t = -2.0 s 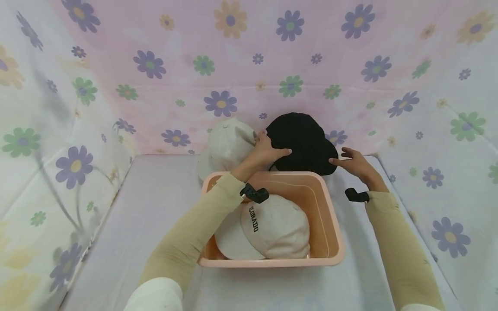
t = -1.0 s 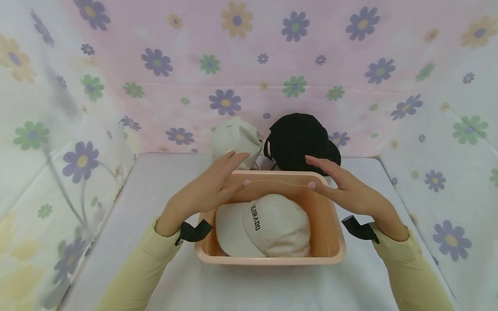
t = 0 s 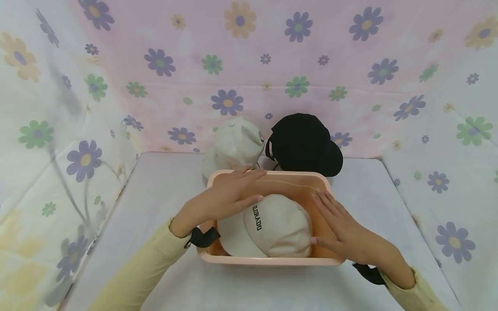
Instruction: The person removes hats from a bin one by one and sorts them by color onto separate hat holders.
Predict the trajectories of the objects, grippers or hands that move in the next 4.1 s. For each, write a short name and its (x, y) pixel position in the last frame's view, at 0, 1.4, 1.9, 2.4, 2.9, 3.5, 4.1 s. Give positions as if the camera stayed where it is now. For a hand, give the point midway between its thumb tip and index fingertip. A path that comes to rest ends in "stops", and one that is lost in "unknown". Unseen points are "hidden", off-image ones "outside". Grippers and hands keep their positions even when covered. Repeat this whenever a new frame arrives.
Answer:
left hand: (259, 186) (289, 198) (294, 206) (295, 216) (294, 216) (289, 211) (283, 207)

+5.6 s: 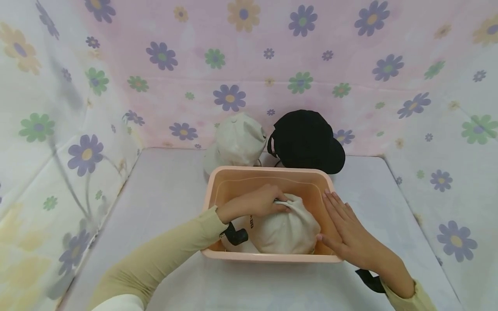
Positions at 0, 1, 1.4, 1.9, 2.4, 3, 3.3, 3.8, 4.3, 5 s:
white baseball cap with black lettering: (277, 225) (276, 217) (281, 210) (275, 192) (254, 149) (239, 134) (244, 141) stops
left hand: (282, 212) (285, 192) (283, 181) (270, 158) (245, 114) (232, 105) (235, 115) (242, 124) (241, 126) (211, 123)

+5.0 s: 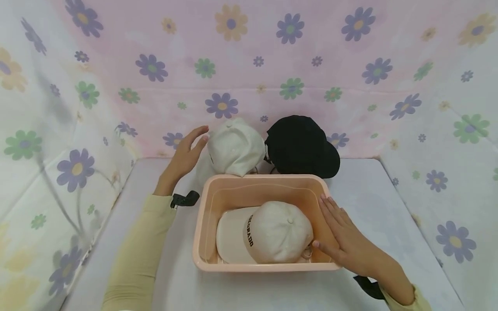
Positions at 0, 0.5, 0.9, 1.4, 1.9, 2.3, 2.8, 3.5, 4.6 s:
white baseball cap with black lettering: (233, 149) (233, 149) (233, 149) (233, 149) (232, 150) (232, 150) (231, 148) (224, 138) (230, 145)
left hand: (203, 131) (178, 151) (186, 164) (192, 171) (194, 177) (187, 175) (191, 162) (186, 148) (194, 157)
right hand: (311, 220) (279, 182) (250, 131) (243, 134) (250, 144) (250, 140) (253, 139) (247, 122) (241, 133)

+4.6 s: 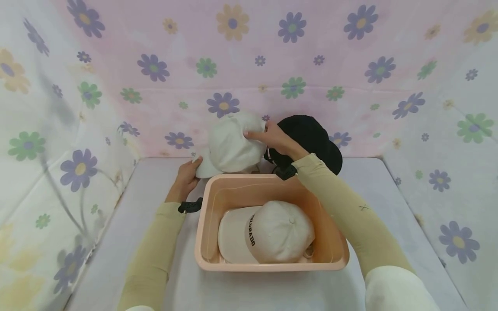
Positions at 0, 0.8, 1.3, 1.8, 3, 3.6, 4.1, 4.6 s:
left hand: (196, 157) (201, 167) (201, 166) (199, 168) (181, 162) (199, 138) (250, 158) (288, 198)
right hand: (243, 133) (244, 143) (248, 149) (247, 152) (254, 147) (292, 167) (303, 207) (309, 216)

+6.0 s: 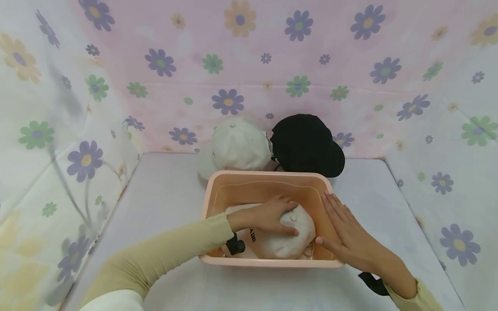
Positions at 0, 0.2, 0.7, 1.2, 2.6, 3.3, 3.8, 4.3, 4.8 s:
cream baseball cap with dark lettering: (274, 233) (274, 233) (274, 233) (277, 231) (279, 228) (279, 226) (280, 221) (281, 215) (276, 198)
left hand: (293, 217) (290, 217) (290, 217) (293, 212) (293, 205) (291, 198) (288, 193) (283, 183) (272, 160)

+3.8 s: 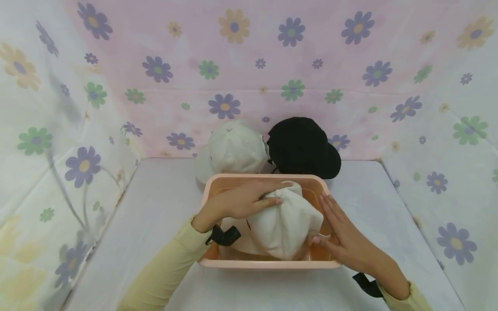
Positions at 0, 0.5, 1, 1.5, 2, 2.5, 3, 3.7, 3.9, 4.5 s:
cream baseball cap with dark lettering: (276, 222) (276, 216) (272, 198) (254, 155) (237, 142) (236, 146) (237, 149) (237, 149) stops
left hand: (283, 194) (278, 184) (267, 161) (250, 121) (234, 113) (234, 122) (236, 131) (234, 126) (231, 124) (206, 134)

